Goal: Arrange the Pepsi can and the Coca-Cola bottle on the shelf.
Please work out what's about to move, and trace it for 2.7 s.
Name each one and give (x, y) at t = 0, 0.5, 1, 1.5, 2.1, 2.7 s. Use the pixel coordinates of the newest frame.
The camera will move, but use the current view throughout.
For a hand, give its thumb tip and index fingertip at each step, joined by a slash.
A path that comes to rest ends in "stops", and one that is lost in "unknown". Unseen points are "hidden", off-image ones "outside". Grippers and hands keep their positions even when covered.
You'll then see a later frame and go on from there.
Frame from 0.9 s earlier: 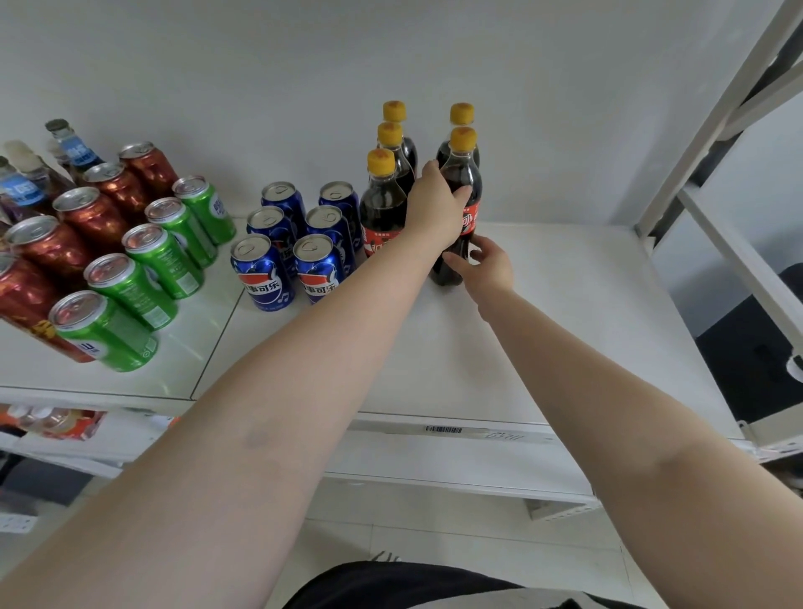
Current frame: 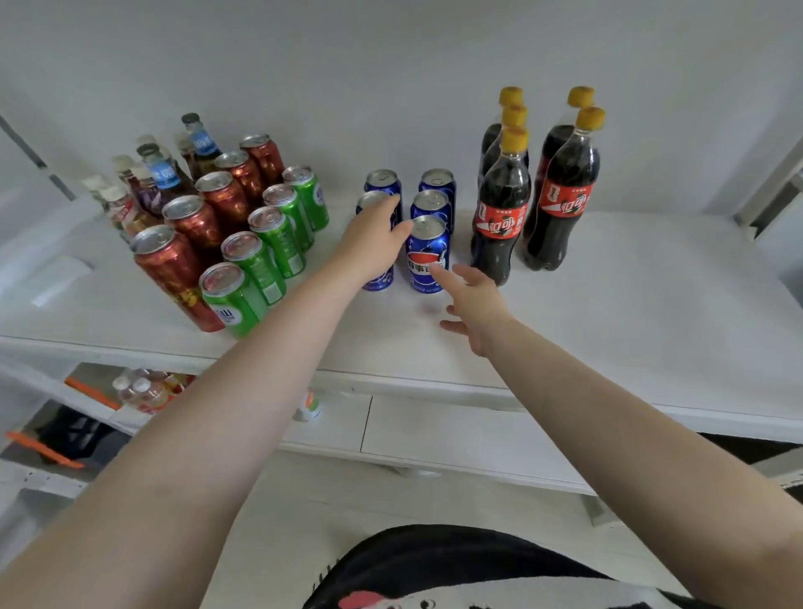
blue Pepsi can: (378, 270) (378, 270) (378, 270) (378, 270) (372, 250) (374, 246)
left hand: (410, 218)/(397, 194) (423, 213)/(430, 188) (424, 208)/(431, 182) (378, 191)/(379, 164) (381, 197)/(384, 177) (380, 193)/(382, 174)
right hand: (432, 262)/(454, 267) (414, 235)/(449, 247) (412, 230)/(446, 244) (369, 253)/(401, 274) (348, 227)/(376, 252) (353, 220)/(373, 244)

